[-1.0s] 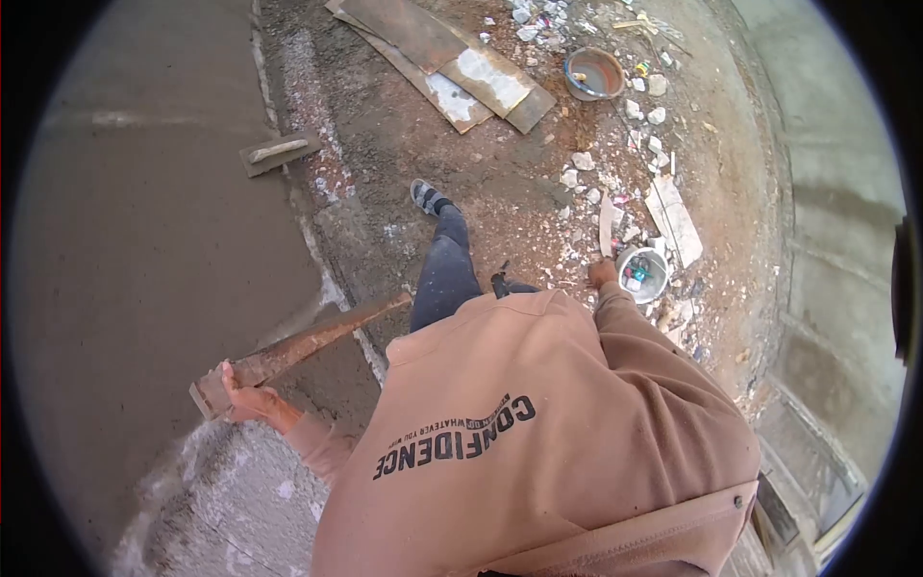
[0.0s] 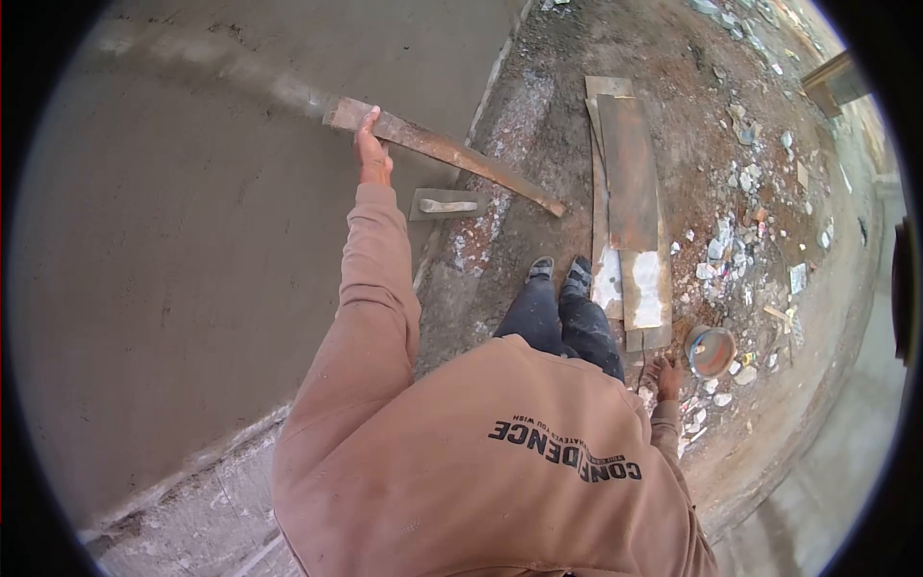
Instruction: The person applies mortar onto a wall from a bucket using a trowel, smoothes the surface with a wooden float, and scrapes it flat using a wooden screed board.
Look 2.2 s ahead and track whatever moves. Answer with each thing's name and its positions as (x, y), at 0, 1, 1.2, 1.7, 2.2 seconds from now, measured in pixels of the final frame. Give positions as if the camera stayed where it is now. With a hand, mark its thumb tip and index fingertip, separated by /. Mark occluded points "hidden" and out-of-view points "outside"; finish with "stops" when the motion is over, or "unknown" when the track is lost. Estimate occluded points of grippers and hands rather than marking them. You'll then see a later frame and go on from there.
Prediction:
pointed trowel with yellow wooden handle: (700, 349) (700, 349) (700, 349) (707, 355) (673, 448)
left hand: (376, 112)/(372, 110) (639, 301)/(637, 293) (660, 335)/(655, 331) (703, 341)/(699, 327) (693, 352)/(686, 349)
right hand: (663, 358)/(664, 355) (697, 412)/(696, 412) (704, 387)/(701, 388) (708, 353)/(703, 357) (672, 449)/(669, 451)

